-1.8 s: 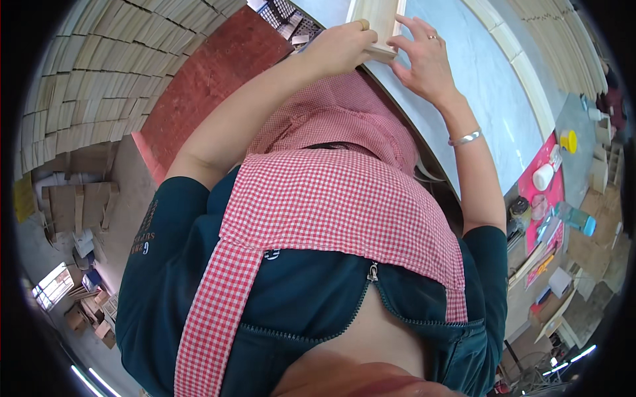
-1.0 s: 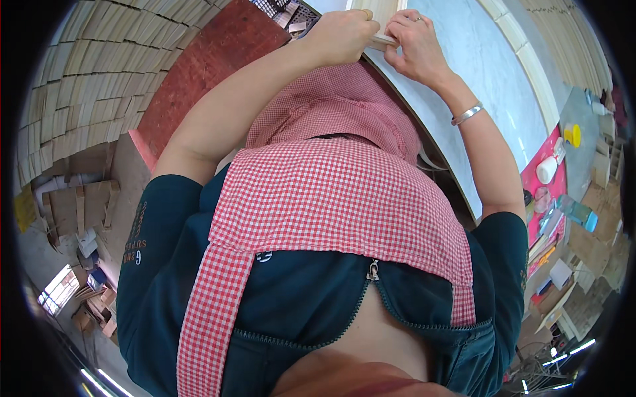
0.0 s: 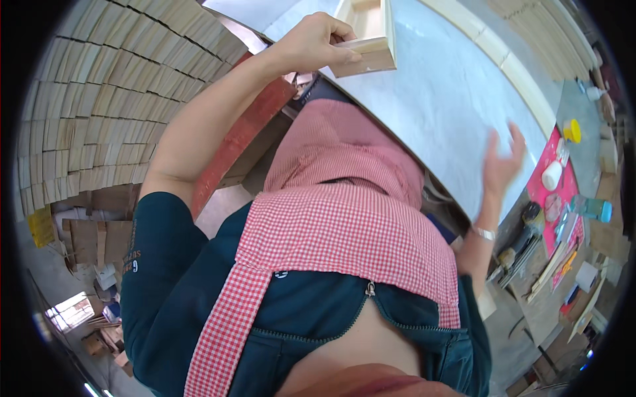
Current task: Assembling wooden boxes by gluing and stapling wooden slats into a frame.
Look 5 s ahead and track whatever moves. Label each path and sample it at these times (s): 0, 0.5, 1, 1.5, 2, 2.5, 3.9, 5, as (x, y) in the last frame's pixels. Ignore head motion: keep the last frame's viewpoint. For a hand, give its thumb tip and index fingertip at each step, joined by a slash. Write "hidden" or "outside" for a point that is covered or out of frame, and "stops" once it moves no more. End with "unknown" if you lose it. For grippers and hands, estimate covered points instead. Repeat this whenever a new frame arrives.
wooden box with base: (366, 34) (348, 24) (357, 37) (369, 52) (370, 56) (369, 59) (379, 40) (359, 53)
yellow pneumatic nail gun: (527, 224) (529, 223) (547, 188) (444, 125) (443, 121) (434, 123) (538, 215) (527, 209)
left hand: (352, 58)/(348, 54) (349, 21)/(344, 24) (355, 37)/(351, 38) (360, 48)/(353, 50) (370, 58)/(363, 60) (372, 62)/(366, 64) (364, 68)/(366, 59) (340, 50)/(333, 46)
right hand: (494, 136)/(508, 127) (521, 231)/(536, 236) (539, 200)/(546, 196) (490, 169)/(503, 160) (488, 166)/(501, 164) (485, 162)/(495, 139) (525, 222)/(532, 235) (521, 211)/(530, 216)

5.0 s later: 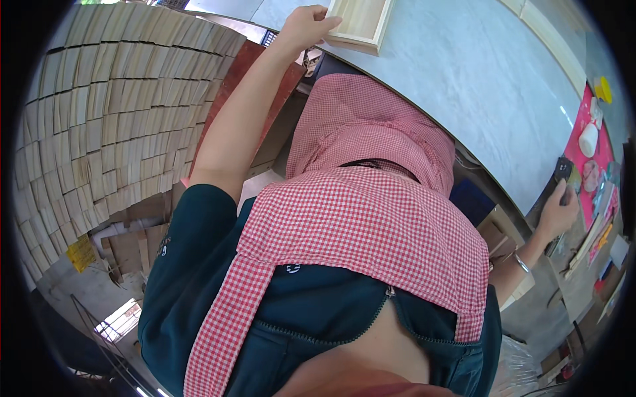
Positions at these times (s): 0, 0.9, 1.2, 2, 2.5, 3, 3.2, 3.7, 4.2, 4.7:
wooden box with base: (360, 20) (338, 2) outside outside outside outside outside outside stops
yellow pneumatic nail gun: (565, 181) (568, 186) (568, 186) (568, 186) (568, 186) (568, 186) (568, 186) (563, 180) (599, 142) hidden
left hand: (337, 21)/(329, 17) (308, 30)/(311, 20) (292, 32)/(295, 22) outside unknown
right hand: (559, 180)/(568, 185) (407, 85)/(411, 71) (393, 87)/(396, 71) outside outside outside outside (554, 189)/(567, 195) (589, 158)/(597, 149) unknown

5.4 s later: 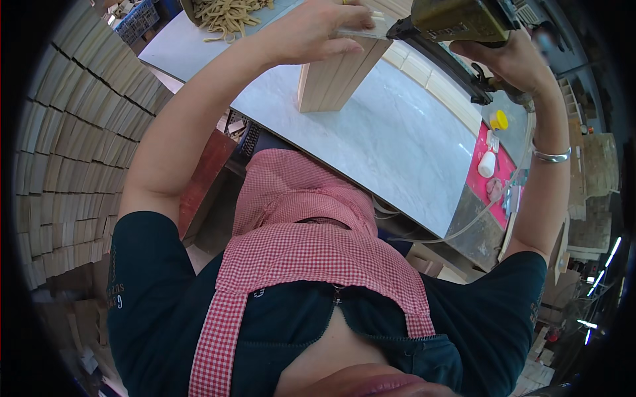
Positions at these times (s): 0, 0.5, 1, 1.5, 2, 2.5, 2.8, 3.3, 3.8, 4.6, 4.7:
wooden box with base: (341, 69) (286, 59) (333, 103) (329, 104) (320, 102) (333, 104) (332, 102) (329, 103) (324, 102) (312, 108) (312, 108)
yellow pneumatic nail gun: (459, 28) (482, 156) (473, 205) (461, 196) (461, 196) (461, 196) (467, 206) (475, 205) (425, 101) (250, 66) (250, 66)
left hand: (357, 47)/(369, 28) (250, 37)/(244, 11) (289, 104)/(266, 85) (285, 124)/(279, 79) (280, 123)/(280, 81) (284, 124)/(281, 84) (286, 124)/(283, 85) (288, 125)/(285, 88) (295, 125)/(283, 78) (299, 130)/(287, 80) (299, 130)/(287, 80)
right hand: (453, 57)/(456, 26) (484, 172)/(490, 155) (474, 219)/(485, 210) (353, 132)/(358, 88) (314, 123)/(308, 82) (397, 141)/(417, 118) (461, 216)/(478, 215) (477, 217)/(485, 217) (442, 127)/(450, 128) (321, 85)/(331, 74) (320, 85)/(330, 74)

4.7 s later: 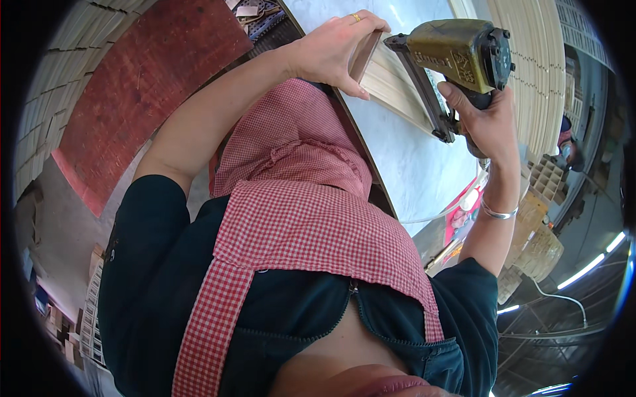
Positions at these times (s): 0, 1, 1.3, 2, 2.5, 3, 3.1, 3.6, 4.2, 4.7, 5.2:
wooden box with base: (394, 81) hidden hidden (381, 75) (380, 74) (389, 74) (403, 76) (423, 92) (399, 80) stops
yellow pneumatic nail gun: (455, 62) (449, 58) (447, 56) (439, 56) (422, 46) (460, 84) (479, 128) (474, 210) (508, 188) (520, 156) (523, 156)
right hand: (441, 91)/(451, 81) (434, 94)/(447, 92) (435, 93)/(448, 92) (428, 95)/(435, 106) (419, 93)/(424, 113) (439, 113)/(440, 130) (453, 142)/(452, 152) (448, 203)/(442, 209) (472, 176)/(465, 182) (484, 144)/(478, 154) (484, 144)/(477, 158)

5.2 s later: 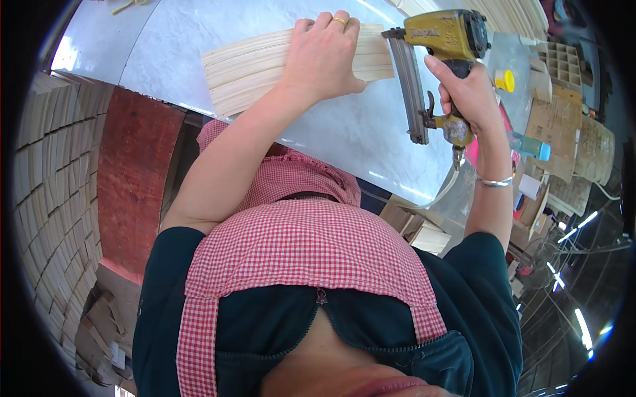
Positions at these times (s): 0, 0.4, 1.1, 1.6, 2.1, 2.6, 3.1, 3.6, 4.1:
wooden box with base: (293, 66) (299, 60) (214, 50) (197, 54) hidden hidden hidden hidden hidden
yellow pneumatic nail gun: (444, 45) (466, 147) (461, 182) hidden hidden hidden hidden (463, 186) (463, 186)
folding wooden slat frame: (423, 48) (423, 48) (423, 48) (423, 48) (423, 48) (423, 48) (423, 48) (423, 48) (424, 10)
left hand: (357, 72)/(354, 24) (322, 77)/(331, 22) (175, 70)/(168, 58) (215, 128)/(214, 123) unknown
right hand: (430, 63)/(438, 84) (455, 159)/(466, 147) (464, 171)/(470, 169) (285, 126)/(287, 93) (272, 106)/(257, 75) (279, 81)/(267, 57) (277, 99)/(263, 73) (255, 122)/(255, 88) (442, 69)/(451, 53)

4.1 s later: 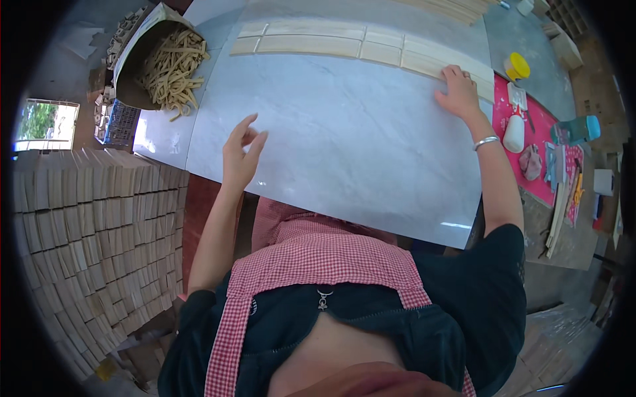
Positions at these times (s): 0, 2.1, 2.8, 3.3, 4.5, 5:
folding wooden slat frame: (362, 51) (310, 136) (297, 137) (276, 146) (249, 154) (277, 165)
tan rubber band: hidden hidden hidden hidden (200, 96) (267, 88)
left hand: (262, 136)/(257, 120) (277, 121)/(271, 105) (275, 153)/(262, 115) (278, 163)/(263, 122) (290, 167)/(278, 125) (286, 174)/(272, 127)
right hand: (443, 90)/(444, 69) (338, 151)/(340, 143) (332, 144)/(337, 136) (289, 161)/(267, 156) (222, 91)/(226, 90) (280, 95)/(288, 94)

